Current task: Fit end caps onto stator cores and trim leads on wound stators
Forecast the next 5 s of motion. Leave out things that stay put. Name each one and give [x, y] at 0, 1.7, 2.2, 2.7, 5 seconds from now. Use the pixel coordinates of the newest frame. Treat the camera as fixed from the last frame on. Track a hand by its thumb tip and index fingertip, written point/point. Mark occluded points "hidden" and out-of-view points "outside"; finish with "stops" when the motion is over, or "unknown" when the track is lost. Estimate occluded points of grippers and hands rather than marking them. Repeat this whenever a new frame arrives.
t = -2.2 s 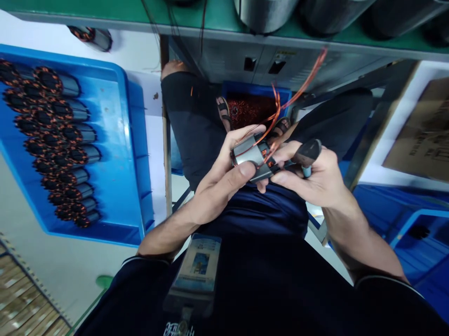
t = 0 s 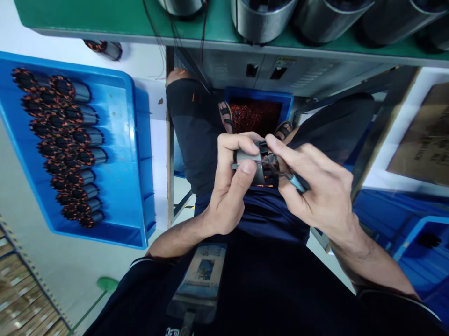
copper-wound stator: [254, 166] hidden [108, 182] [93, 174] [93, 174]
blue-handled wire cutters: [290, 175] [283, 157] [262, 163] [252, 163] [278, 179]
right hand: [282, 173]/[261, 137] [279, 165]/[267, 147] [257, 170]/[248, 154] [248, 168]/[244, 160] [276, 186]/[251, 149]

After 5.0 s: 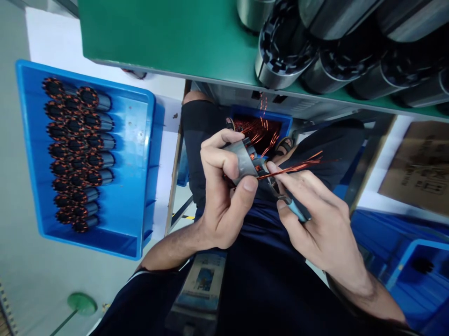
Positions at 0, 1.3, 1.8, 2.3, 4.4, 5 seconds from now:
copper-wound stator: hidden [240, 153] [259, 182] [256, 174] hidden [260, 181]
blue-handled wire cutters: [284, 196] [263, 145] [297, 187] [312, 178] [289, 191] [296, 191]
right hand: [281, 202]/[262, 167] [247, 152]/[248, 153] [265, 208]/[268, 198] [280, 182]/[270, 176] [281, 188]/[265, 168] [289, 187]/[270, 154]

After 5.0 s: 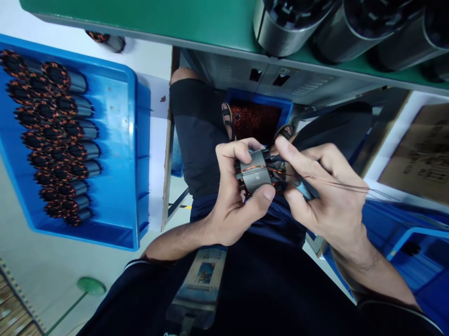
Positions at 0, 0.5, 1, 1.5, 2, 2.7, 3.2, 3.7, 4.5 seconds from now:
copper-wound stator: [258, 174] [256, 177] [250, 174] [247, 198] [101, 201] [75, 190] hidden hidden outside
blue-handled wire cutters: [297, 183] [290, 182] [295, 178] [305, 208] [266, 178] [246, 185] [232, 176] [228, 176] [258, 167]
left hand: [275, 193]/[254, 169] [257, 161]/[248, 166] [266, 190]/[232, 172] [257, 241]/[206, 180] [133, 198]/[103, 189] [97, 185]/[77, 185] unknown
right hand: [289, 178]/[269, 142] [279, 179]/[261, 150] [252, 199]/[258, 179] [247, 210]/[258, 213] [218, 202]/[207, 195] [199, 208]/[190, 193] [220, 200]/[201, 160] [220, 202]/[203, 163] [268, 200]/[256, 159]

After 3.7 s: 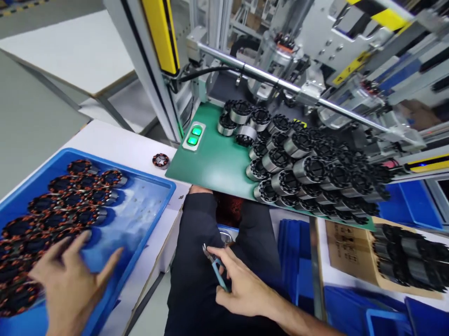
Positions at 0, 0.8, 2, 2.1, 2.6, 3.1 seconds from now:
blue-handled wire cutters: [215, 267] [244, 255] [265, 258] [282, 246] [290, 166] [260, 169]
right hand: [221, 299]/[205, 251] [263, 293]/[249, 247] [301, 310]/[285, 256] [319, 288]/[309, 245] [319, 174]/[314, 158] [292, 296]/[277, 259]

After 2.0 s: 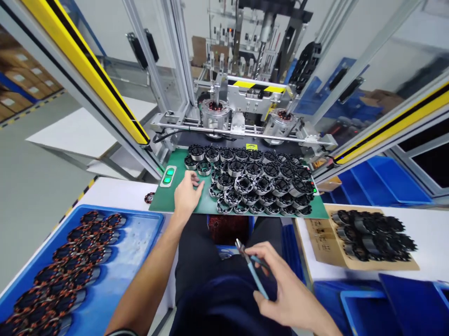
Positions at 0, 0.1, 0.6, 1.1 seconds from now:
blue-handled wire cutters: [250, 265] [261, 250] [258, 179] [234, 187]
left hand: [201, 183]/[197, 178] [199, 186]/[195, 184] [195, 186]/[191, 189] [189, 188]/[185, 197]
right hand: [258, 294]/[244, 253] [265, 272]/[254, 240] [255, 185]/[253, 174] [244, 281]/[236, 257]

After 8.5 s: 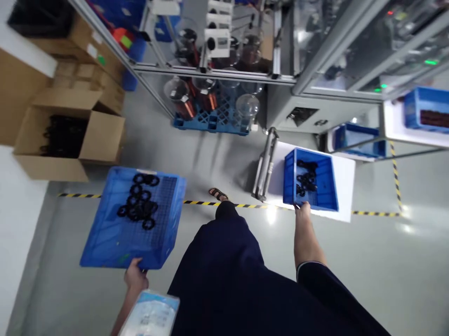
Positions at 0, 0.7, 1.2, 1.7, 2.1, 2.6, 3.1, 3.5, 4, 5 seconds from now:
shallow blue bin of black end caps: [137, 219] [308, 165] [305, 178] [310, 177] [313, 176] [313, 176] hidden hidden hidden hidden
deep blue bin of black end caps: [310, 180] [362, 249] [388, 276] [333, 215] [217, 213] [168, 212] [113, 185] [56, 173] [36, 151] [44, 116]
black plastic end cap: hidden hidden hidden hidden hidden [172, 201] [121, 188] [61, 176] [34, 154] [49, 122]
left hand: [144, 241]/[143, 245] [289, 189]/[286, 190] [300, 197]/[295, 198] [278, 218]/[269, 208] [194, 251]/[194, 254] [146, 254]/[150, 258] [91, 225]/[97, 228] [40, 212]/[47, 213] [9, 185]/[19, 188] [12, 140]/[22, 147]
right hand: [304, 195]/[300, 197] [348, 269]/[343, 270] [387, 313]/[377, 315] [381, 252]/[381, 252] [249, 206]/[250, 192] [169, 207]/[169, 200] [121, 196]/[125, 188] [53, 184]/[66, 180] [20, 156]/[37, 160] [39, 126]/[52, 128]

